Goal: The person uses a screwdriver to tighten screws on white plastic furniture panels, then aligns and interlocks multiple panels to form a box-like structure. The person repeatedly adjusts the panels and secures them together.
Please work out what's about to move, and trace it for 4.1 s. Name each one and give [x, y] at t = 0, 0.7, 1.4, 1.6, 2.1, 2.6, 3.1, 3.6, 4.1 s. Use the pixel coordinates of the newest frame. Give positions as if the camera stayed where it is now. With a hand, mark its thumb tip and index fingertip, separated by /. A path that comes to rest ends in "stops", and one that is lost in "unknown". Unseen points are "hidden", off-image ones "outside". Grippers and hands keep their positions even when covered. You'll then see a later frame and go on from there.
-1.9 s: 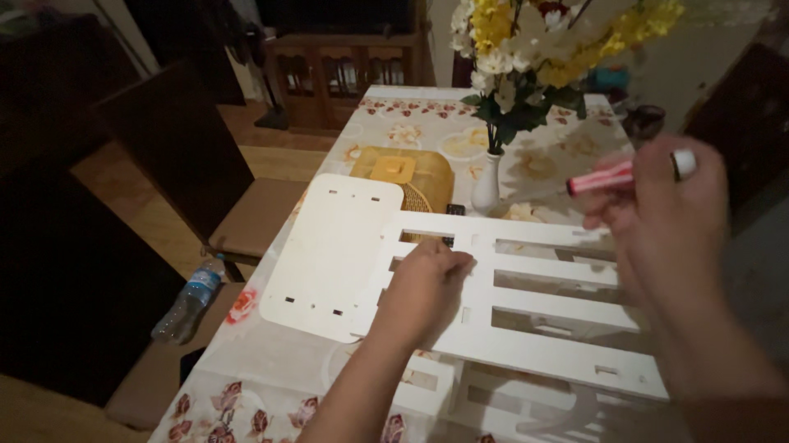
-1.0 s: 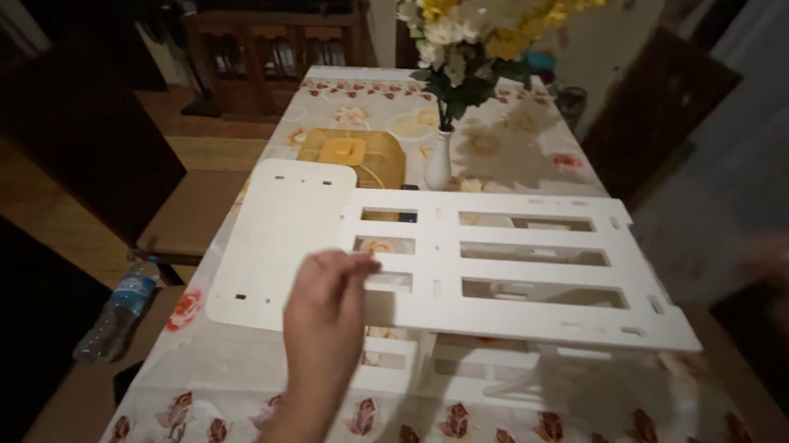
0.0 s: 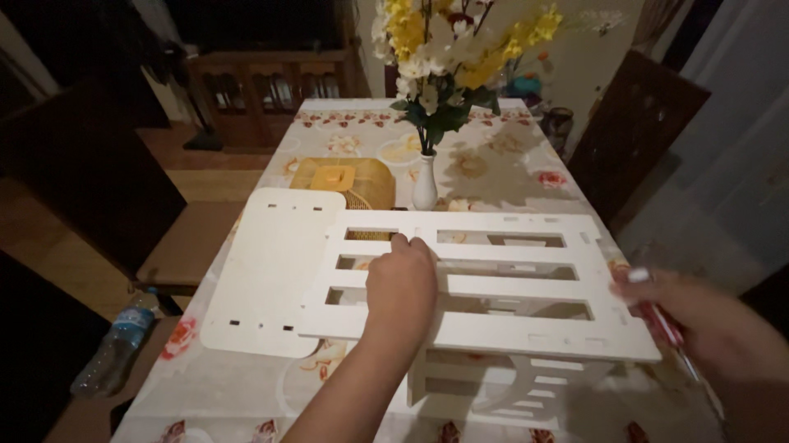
screwdriver with stars-and-stripes handle: [664, 329] [621, 275] [559, 430] outside outside outside outside outside hidden
white slatted plastic shelf assembly: [475, 290] [475, 303] [463, 299] [463, 299] [463, 299] [456, 292] stops
left hand: [414, 259]/[414, 258] [417, 270]/[421, 263] outside outside outside/[476, 417] [622, 375]/[592, 305] [614, 383]/[591, 308] [623, 323]/[581, 343] [620, 328]/[583, 347]
right hand: [612, 286]/[623, 300] [596, 248]/[589, 264] [570, 403]/[571, 424] [562, 430]/outside [600, 401]/[602, 398] [575, 375]/[567, 362] [607, 358]/[588, 339] [641, 304]/[598, 302] [602, 269]/[573, 257]

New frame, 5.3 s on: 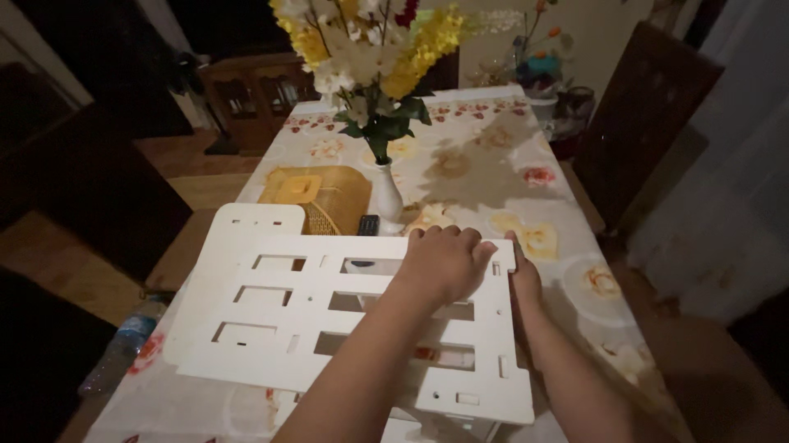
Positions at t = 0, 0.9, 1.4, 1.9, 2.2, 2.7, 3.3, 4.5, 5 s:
left hand: [485, 246]/[473, 246] [488, 252]/[480, 245] [487, 250]/[478, 246] [488, 255]/[474, 249] [461, 243]/[450, 243] [442, 238]/[432, 239] [435, 199]/[418, 234] [446, 279]/[452, 250] [439, 261]/[449, 253]
right hand: [512, 235]/[491, 261] [508, 273]/[500, 260] [511, 271]/[500, 252] [507, 238]/[495, 241] [507, 238]/[495, 242] [479, 229]/[473, 245] [475, 232]/[467, 250] [483, 233]/[484, 257] [481, 236]/[485, 258]

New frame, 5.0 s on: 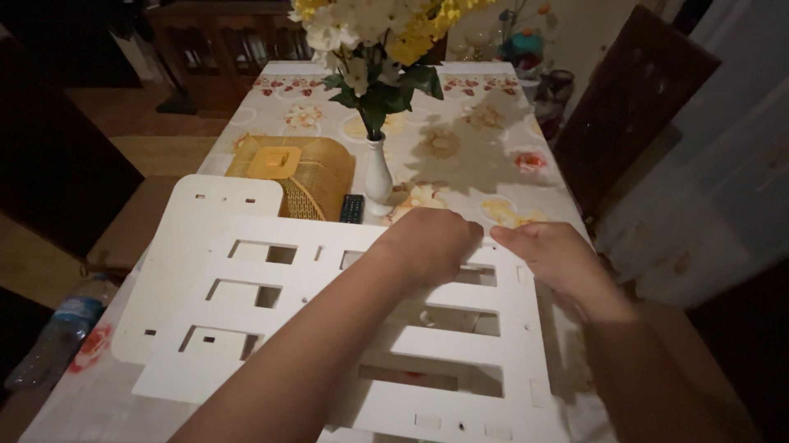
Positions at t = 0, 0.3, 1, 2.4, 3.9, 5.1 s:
white slatted plastic shelf assembly: [351, 326] [359, 322] [359, 323] [363, 344] [345, 333] [345, 333]
left hand: [449, 260]/[460, 250] [449, 252]/[463, 245] [466, 272]/[467, 250] [301, 388]/[263, 339] outside [454, 404]/[460, 393]
right hand: [496, 231]/[496, 255] [491, 232]/[488, 247] [491, 232]/[486, 252] [638, 338]/[623, 308] outside outside/[773, 415]

